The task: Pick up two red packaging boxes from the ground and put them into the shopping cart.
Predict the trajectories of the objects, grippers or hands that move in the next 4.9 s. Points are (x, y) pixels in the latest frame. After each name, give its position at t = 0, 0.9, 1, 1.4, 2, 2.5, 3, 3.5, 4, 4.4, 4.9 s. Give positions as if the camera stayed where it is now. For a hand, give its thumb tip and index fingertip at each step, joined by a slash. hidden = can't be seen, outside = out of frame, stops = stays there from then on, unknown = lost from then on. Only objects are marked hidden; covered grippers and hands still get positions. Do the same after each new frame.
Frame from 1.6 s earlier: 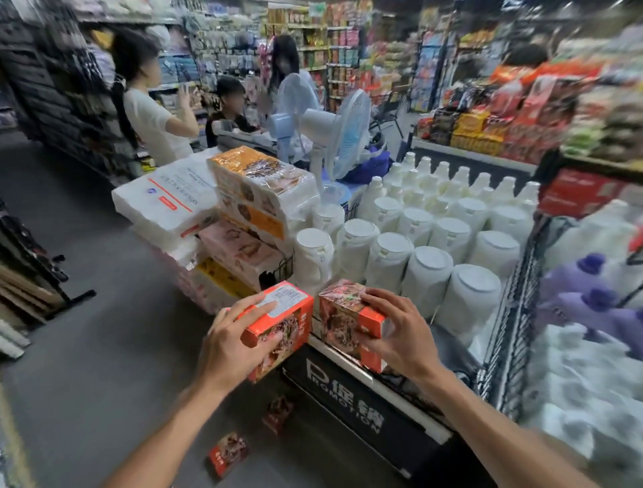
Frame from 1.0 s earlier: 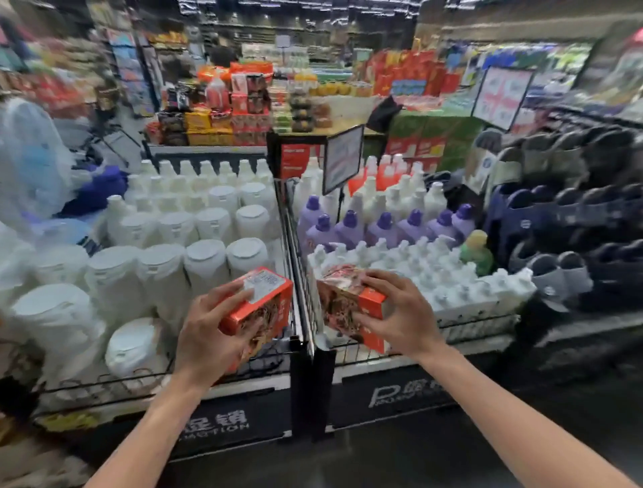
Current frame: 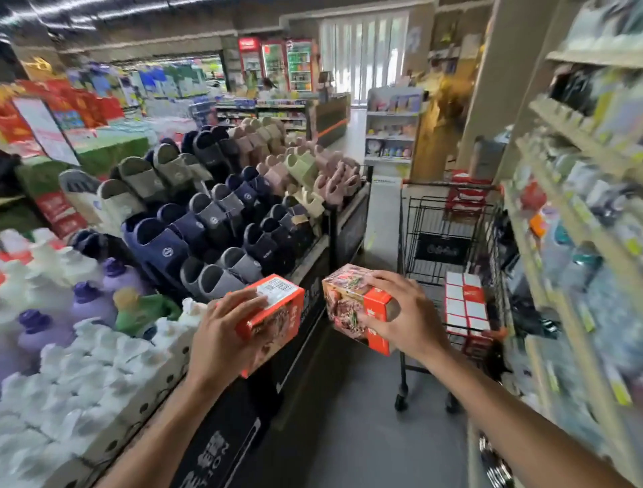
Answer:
red packaging box: (272, 320) (418, 206) (424, 205) (439, 197) (430, 222) (425, 241) (423, 246) (425, 251) (428, 273) stops
red packaging box: (359, 307) (471, 227) (473, 224) (476, 212) (448, 242) (440, 271) (436, 282) (440, 275) stops
left hand: (274, 327)/(267, 302) (416, 221)/(415, 208) (420, 221)/(420, 207) (434, 211)/(433, 200) (433, 235)/(430, 228) (430, 251)/(426, 244) (426, 256)/(424, 248) (427, 254)/(423, 252) (436, 264)/(425, 272) (434, 252)/(424, 260) (454, 203)/(452, 202)
right hand: (360, 315)/(366, 282) (469, 232)/(481, 216) (471, 228)/(483, 213) (475, 215)/(483, 204) (445, 238)/(452, 234) (432, 263)/(440, 261) (428, 270)/(439, 271) (452, 247)/(457, 247) (473, 258)/(479, 260) (473, 250)/(478, 249) (475, 204)/(480, 203)

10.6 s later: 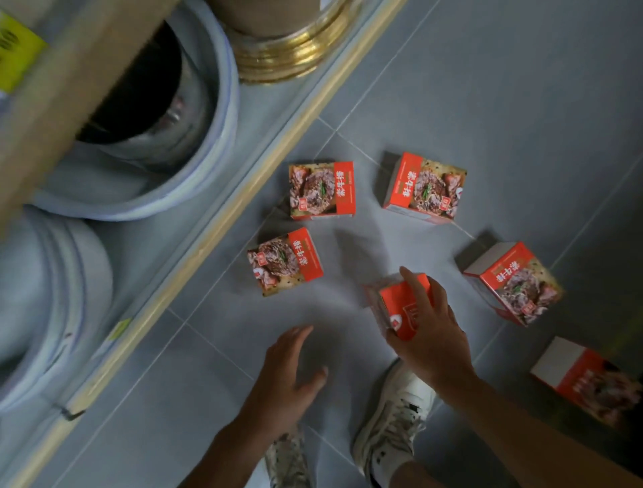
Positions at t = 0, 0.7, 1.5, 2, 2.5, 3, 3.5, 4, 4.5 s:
red packaging box: (402, 305) (395, 255) (443, 282) hidden hidden hidden hidden hidden hidden
red packaging box: (285, 261) (284, 259) (269, 290) hidden hidden hidden hidden hidden hidden
left hand: (326, 369)/(312, 326) (288, 268)/(263, 266) (278, 301)/(226, 260) unknown
right hand: (383, 330)/(407, 270) (385, 288)/(402, 224) (425, 349)/(480, 220) unknown

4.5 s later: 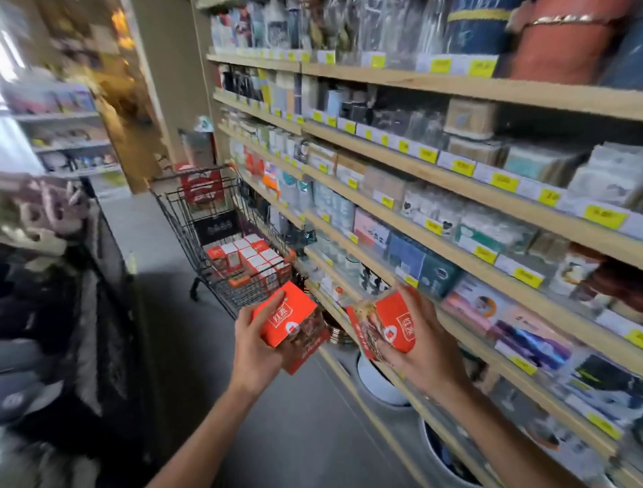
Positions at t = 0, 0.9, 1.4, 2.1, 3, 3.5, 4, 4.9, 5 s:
red packaging box: (384, 324) (266, 218) (237, 206) (231, 217) (233, 244) (234, 257) stops
red packaging box: (292, 325) (224, 232) (199, 215) (200, 210) (206, 225) (209, 232) (211, 250) (219, 263) (219, 263)
left hand: (297, 345)/(283, 295) (233, 233)/(209, 215) (206, 216)/(185, 200) (209, 208)/(189, 197) unknown
right hand: (374, 341)/(399, 281) (265, 224)/(269, 188) (234, 205)/(239, 180) (223, 215)/(229, 200) unknown

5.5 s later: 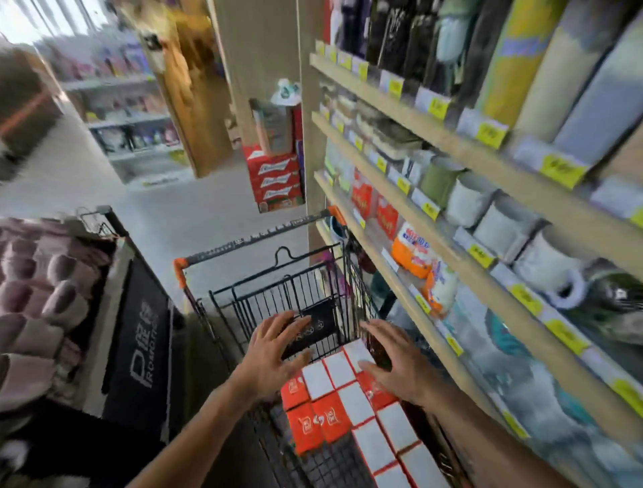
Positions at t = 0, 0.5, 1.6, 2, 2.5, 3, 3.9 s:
left hand: (311, 347)/(308, 315) (367, 406)/(387, 347) unknown
right hand: (360, 359)/(362, 319) (453, 441)/(464, 377) unknown

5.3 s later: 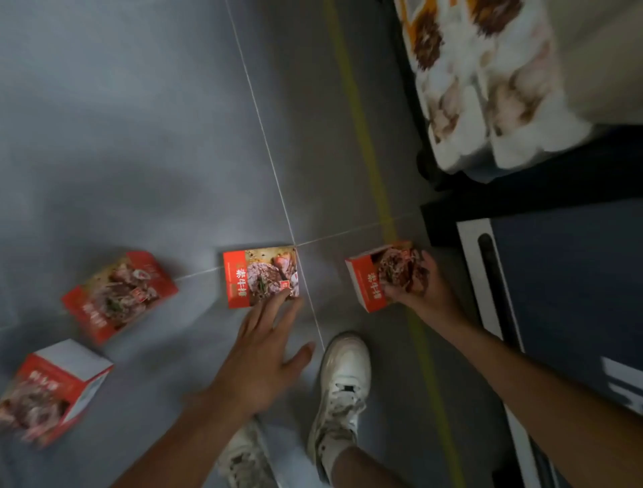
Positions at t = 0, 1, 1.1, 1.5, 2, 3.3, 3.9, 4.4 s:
red packaging box: (386, 275) (374, 296) (374, 295) (363, 273) (363, 277) hidden hidden hidden
left hand: (311, 344)/(303, 294) (272, 335)/(256, 310) (257, 326)/(237, 304) (299, 299)/(242, 264) (299, 293)/(288, 238) unknown
right hand: (379, 291)/(415, 255) (365, 312)/(408, 263) (366, 314)/(410, 261) (354, 295)/(393, 238) (356, 300)/(392, 244) unknown

